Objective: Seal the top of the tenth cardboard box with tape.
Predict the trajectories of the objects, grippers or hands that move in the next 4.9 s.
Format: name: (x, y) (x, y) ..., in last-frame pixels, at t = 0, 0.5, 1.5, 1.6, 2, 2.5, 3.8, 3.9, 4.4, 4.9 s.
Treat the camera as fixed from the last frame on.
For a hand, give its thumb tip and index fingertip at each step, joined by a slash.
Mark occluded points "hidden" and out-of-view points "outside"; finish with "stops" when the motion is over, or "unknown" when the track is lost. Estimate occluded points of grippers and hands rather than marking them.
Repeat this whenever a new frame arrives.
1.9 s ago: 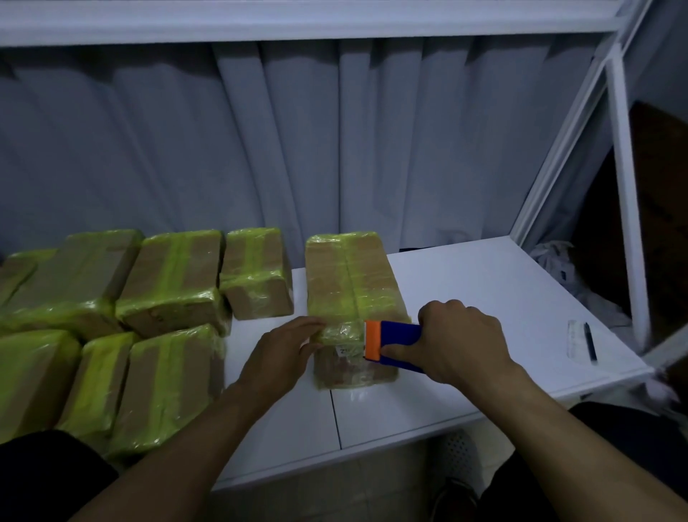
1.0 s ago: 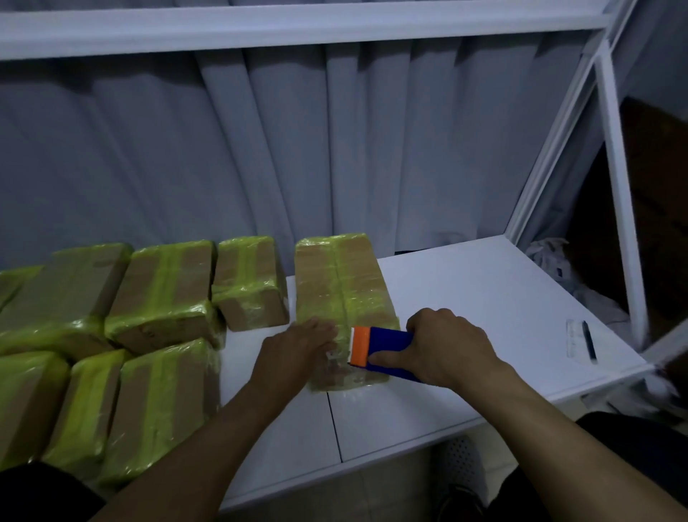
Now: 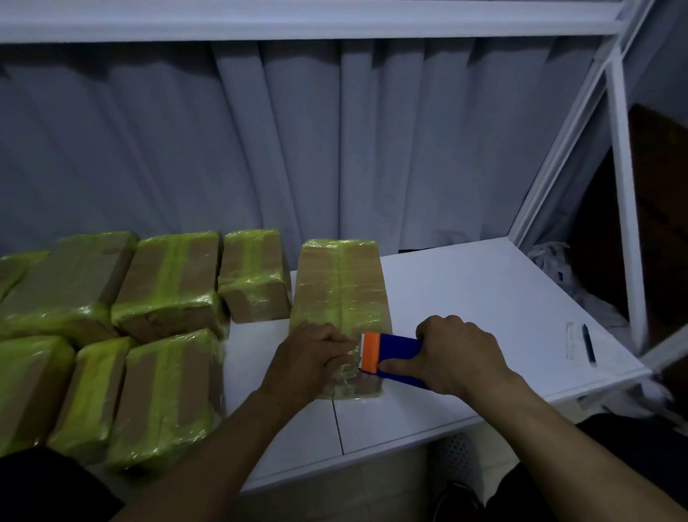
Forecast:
cardboard box with yellow tape: (341, 316) (334, 315) (333, 312) (333, 314) (330, 314) (329, 314) (322, 313) (336, 319) (370, 318) (367, 315)
blue and orange tape dispenser: (402, 360) (416, 360) (441, 368) (437, 373) (429, 382) (420, 381) (422, 356) (427, 350) (442, 335) (499, 322)
left hand: (349, 359)/(355, 348) (334, 349)/(346, 336) (343, 352)/(347, 344) (338, 352)/(350, 337) (351, 357)/(353, 346) (357, 372)/(350, 345) (362, 362)/(349, 327) (367, 374)/(357, 336) (347, 317)/(342, 301) (454, 360)/(421, 324)
right hand: (380, 366)/(420, 342) (393, 369)/(437, 350) (425, 375)/(468, 371) (420, 381)/(461, 373) (414, 393)/(453, 386) (402, 387)/(438, 379) (402, 354)/(446, 359) (410, 350)/(456, 363) (428, 338)/(469, 347) (481, 313)/(510, 341)

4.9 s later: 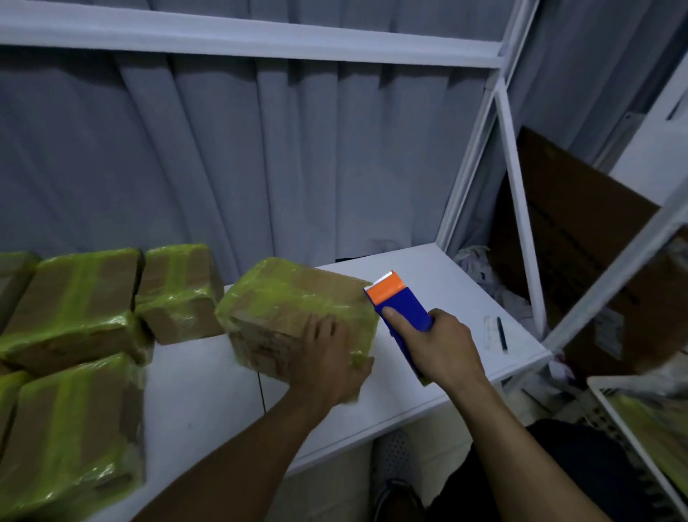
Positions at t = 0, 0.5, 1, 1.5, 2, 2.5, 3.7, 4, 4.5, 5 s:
cardboard box with yellow tape: (300, 324) (283, 327) (278, 335) (290, 331) stops
blue and orange tape dispenser: (405, 317) (337, 360) (294, 387) (280, 402) (276, 405) (265, 408) (261, 380) (265, 374) (267, 377) (273, 372)
left hand: (374, 359)/(345, 327) (262, 385)/(260, 342) (220, 400)/(228, 356) (213, 383)/(224, 380) (217, 386)/(224, 394) (188, 377)/(190, 382) (177, 380)/(180, 383) (206, 385)/(210, 385) (219, 378)/(218, 371) (221, 375)/(234, 361)
right hand: (388, 310)/(417, 335) (321, 358)/(338, 365) (273, 393)/(290, 392) (266, 438)/(275, 406) (267, 446)/(282, 410) (252, 430)/(281, 411) (231, 386)/(281, 364) (234, 381)/(278, 354) (236, 382)/(277, 357) (240, 379)/(280, 353)

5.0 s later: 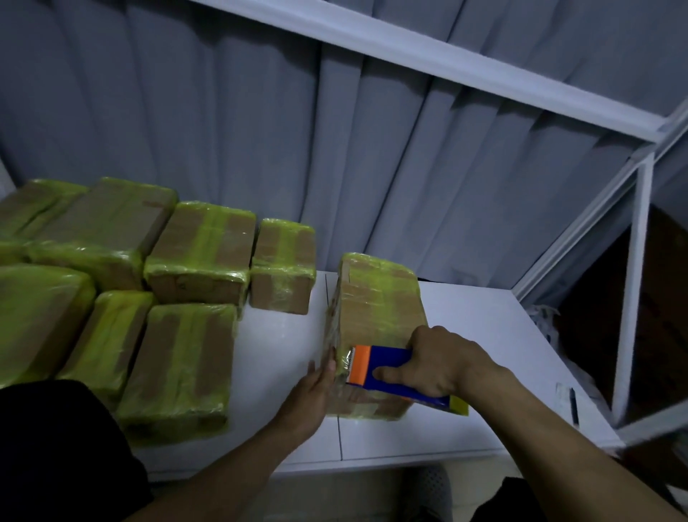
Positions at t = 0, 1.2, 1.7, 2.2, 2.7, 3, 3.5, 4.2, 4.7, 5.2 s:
blue and orange tape dispenser: (398, 373) (435, 384) (435, 387) (453, 387) (448, 385) (449, 389) (465, 387) (464, 388) (465, 390) (495, 408)
left hand: (339, 358)/(348, 348) (338, 365)/(351, 348) (354, 384)/(365, 368) (352, 401)/(367, 381) (387, 377)/(386, 371) (379, 373)/(380, 367) (361, 388)/(384, 365) (402, 365)/(394, 367) (404, 377)/(407, 360) (401, 369)/(399, 359)
right hand: (370, 370)/(402, 357) (410, 377)/(444, 366) (412, 380)/(445, 370) (434, 384)/(463, 371) (427, 387)/(460, 371) (434, 400)/(462, 383) (449, 397)/(479, 383) (452, 398)/(477, 388) (450, 398)/(475, 382) (487, 418)/(511, 415)

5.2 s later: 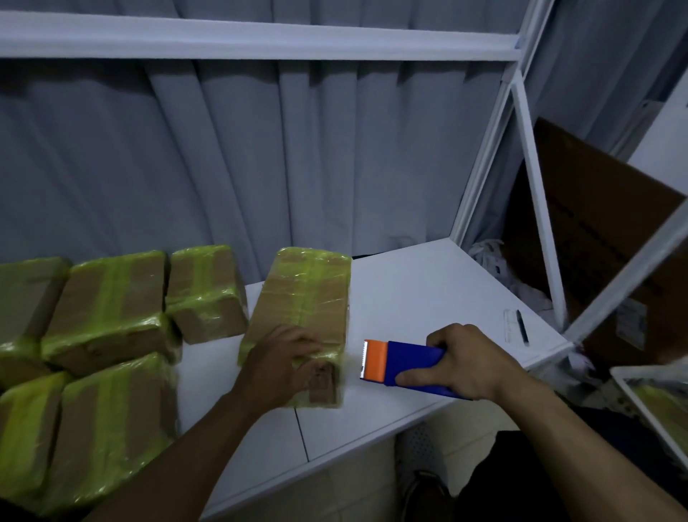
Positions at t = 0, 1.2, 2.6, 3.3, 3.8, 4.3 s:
cardboard box with yellow tape: (301, 324) (307, 322) (312, 323) (283, 276) stops
blue and orange tape dispenser: (409, 367) (398, 375) (394, 349) (359, 318) (324, 331) (306, 376)
left hand: (321, 360)/(323, 350) (332, 364)/(332, 355) (311, 364)/(312, 331) (304, 294)/(294, 271) (304, 330)/(325, 334) (308, 359)/(302, 366)
right hand: (397, 381)/(429, 367) (382, 386)/(415, 370) (383, 340)/(412, 360) (356, 317)/(367, 329) (318, 326)/(322, 326) (314, 356)/(336, 348)

